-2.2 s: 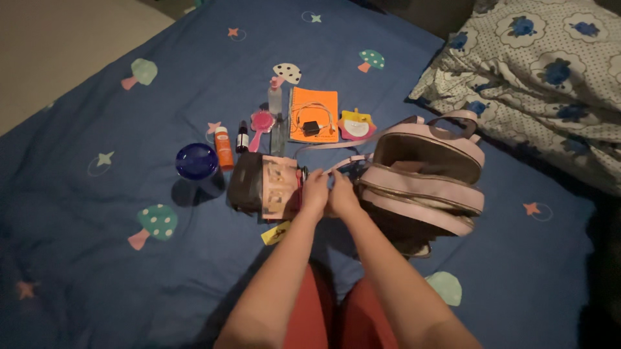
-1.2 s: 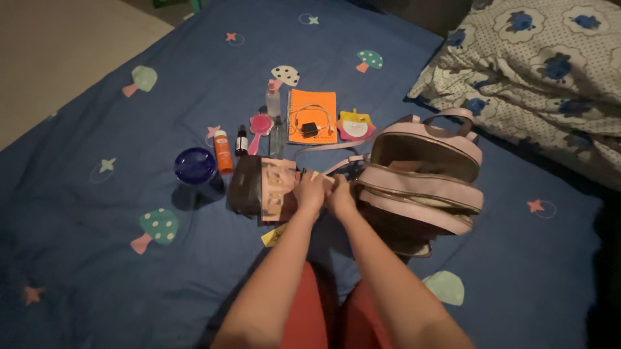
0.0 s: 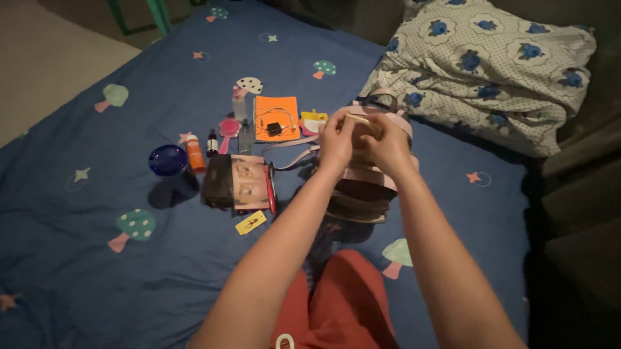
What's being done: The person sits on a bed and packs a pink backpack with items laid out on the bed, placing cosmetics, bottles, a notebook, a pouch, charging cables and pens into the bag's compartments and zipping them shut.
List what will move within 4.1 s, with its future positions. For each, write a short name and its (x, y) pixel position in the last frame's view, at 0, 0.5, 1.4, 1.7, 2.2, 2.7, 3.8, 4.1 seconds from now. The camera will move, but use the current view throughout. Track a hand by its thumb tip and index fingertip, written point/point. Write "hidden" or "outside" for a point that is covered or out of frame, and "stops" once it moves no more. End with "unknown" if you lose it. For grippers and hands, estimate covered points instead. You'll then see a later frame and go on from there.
small pale yellow flat pack: (360, 123) (376, 145) hidden hidden hidden hidden hidden hidden
left hand: (351, 118)/(348, 112) (360, 141)/(366, 133) (366, 149)/(364, 147) (364, 149)/(362, 146) (367, 141)/(367, 132) (318, 105)/(327, 101) (270, 159)/(272, 162) (268, 155)/(268, 158)
right hand: (363, 139)/(369, 119) (385, 159)/(387, 143) (362, 172)/(363, 160) (352, 169)/(362, 151) (376, 168)/(375, 172) (333, 96)/(326, 95) (286, 156)/(282, 160) (288, 158)/(281, 167)

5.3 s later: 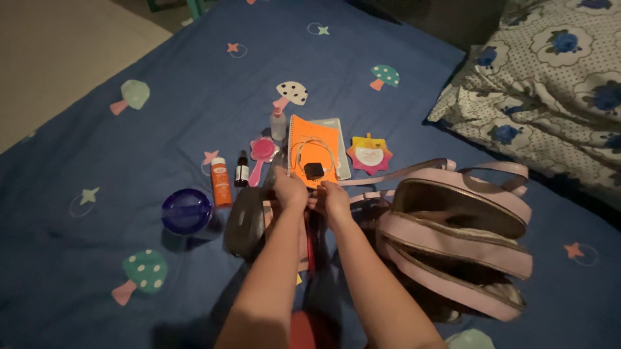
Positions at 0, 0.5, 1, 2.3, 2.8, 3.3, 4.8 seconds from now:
orange spiral notebook: (313, 152) (295, 157) (282, 156) (476, 120) (514, 129) (519, 183) (454, 202)
black charger with white cable: (313, 166) (320, 176) (328, 180) stops
pink and brown backpack: (456, 240) (456, 240) (456, 240) (456, 240) (456, 240) (435, 225) (440, 231)
left hand: (292, 172)/(288, 173) (283, 179)/(277, 181) (268, 184)/(265, 186) (372, 141)/(369, 138) (398, 146)/(394, 141) (388, 163)/(391, 156) (414, 199)/(399, 188)
right hand: (326, 182)/(320, 185) (319, 179)/(315, 180) (313, 165)/(307, 166) (518, 66)/outside (572, 93)/(581, 66) (562, 151)/(551, 140) (474, 193)/(462, 172)

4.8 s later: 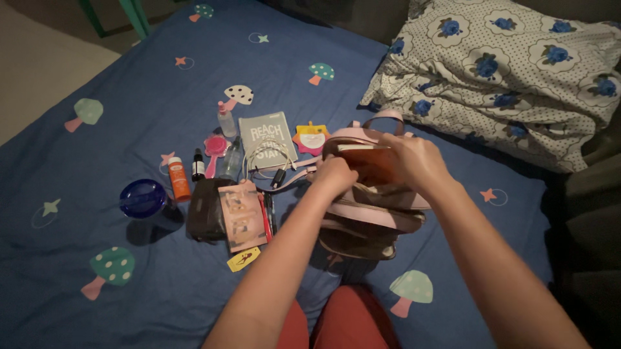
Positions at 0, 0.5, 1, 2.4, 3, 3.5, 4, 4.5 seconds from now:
orange spiral notebook: (372, 164) (364, 162) (365, 176) (370, 180) stops
gray Reach for the Stars notebook: (267, 141) (267, 141) (267, 141) (267, 141) (267, 141) (269, 146) (269, 134) (269, 67)
black charger with white cable: (273, 167) (273, 167) (273, 167) (273, 167) (273, 167) (266, 160) (249, 167) (252, 164)
left hand: (355, 174)/(343, 169) (352, 171)/(337, 160) (359, 169)/(337, 148) (252, 133)/(267, 120) (257, 162)/(264, 156) (250, 174)/(255, 169) (248, 170)/(254, 164) (247, 135)/(249, 135)
right hand: (395, 159)/(383, 142) (382, 153)/(374, 147) (372, 157)/(369, 160) (308, 116)/(298, 114) (298, 143)/(295, 145) (302, 162)/(306, 159) (296, 151)/(301, 149) (307, 104)/(311, 103)

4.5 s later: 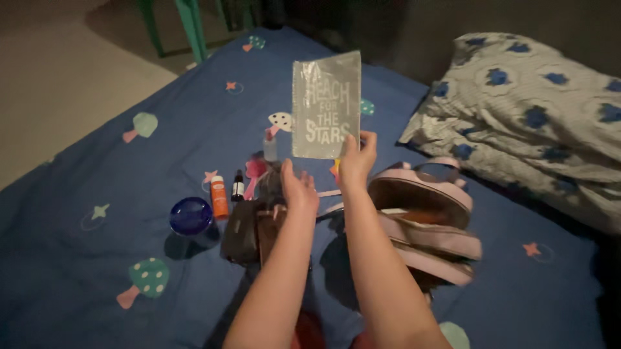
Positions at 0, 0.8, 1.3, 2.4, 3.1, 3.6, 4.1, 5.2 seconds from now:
gray Reach for the Stars notebook: (326, 106) (447, 111) (476, 146) (479, 200) (441, 205) (409, 202) (405, 203) hidden
pink and brown backpack: (423, 229) (423, 229) (423, 229) (410, 230) (406, 230) (408, 230) (408, 230) (418, 231)
left hand: (286, 161)/(287, 160) (375, 143)/(368, 132) (405, 161)/(400, 149) (369, 161)/(375, 165) (375, 186)/(379, 162) (386, 200)/(380, 167) (388, 201)/(383, 169) (329, 145)/(339, 131)
right hand: (350, 138)/(353, 138) (451, 150)/(457, 149) (470, 181)/(478, 177) (486, 180)/(480, 172) (445, 200)/(440, 191) (401, 211)/(413, 203) (414, 195)/(409, 199) (406, 145)/(381, 132)

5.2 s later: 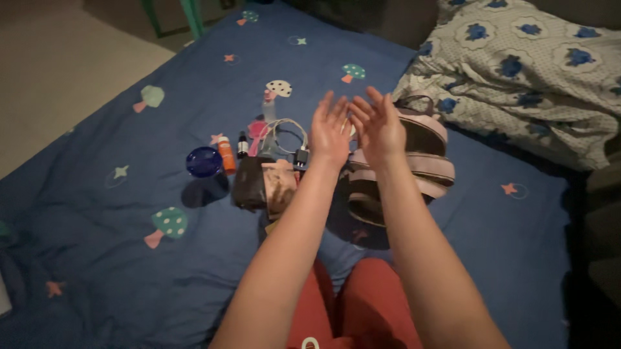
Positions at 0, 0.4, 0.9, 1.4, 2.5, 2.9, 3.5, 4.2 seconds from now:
flat pink printed packet: (279, 184) (279, 184) (279, 184) (275, 183) (282, 189) (288, 189) (323, 124) (432, 109)
pink and brown backpack: (408, 167) (408, 167) (408, 167) (408, 167) (408, 167) (408, 167) (408, 167) (399, 178)
left hand: (322, 105)/(331, 92) (280, 124)/(290, 114) (258, 167)/(266, 160) (263, 182)/(261, 181) (284, 187)/(267, 188) (291, 185)/(285, 183) (339, 157)/(339, 134) (384, 149)/(383, 142)
right hand: (391, 97)/(369, 90) (340, 111)/(324, 107) (299, 153)/(289, 153) (291, 176)/(285, 178) (285, 183)/(283, 178) (290, 175)/(289, 174) (342, 111)/(343, 107) (453, 116)/(446, 94)

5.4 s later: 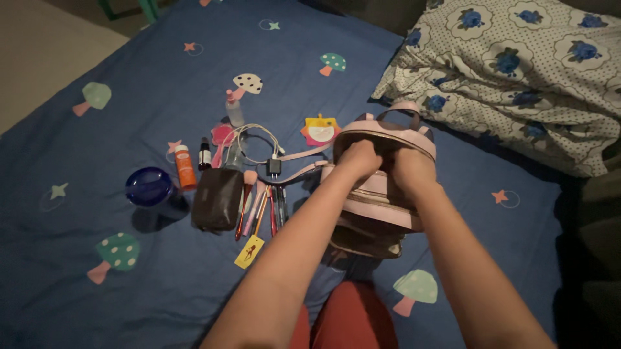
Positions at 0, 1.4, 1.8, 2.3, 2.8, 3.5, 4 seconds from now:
black zip pouch: (218, 199) (218, 199) (218, 199) (220, 199) (224, 200) (239, 166) (309, 193)
left hand: (377, 158)/(372, 154) (240, 157)/(249, 147) (231, 176)/(241, 167) (223, 207)/(218, 205) (223, 202)/(216, 218) (249, 181)/(230, 178) (307, 185)/(298, 160)
right hand: (392, 158)/(395, 149) (287, 139)/(272, 137) (272, 158)/(259, 159) (258, 181)/(248, 183) (258, 185)/(248, 188) (263, 170)/(273, 137) (338, 196)/(328, 147)

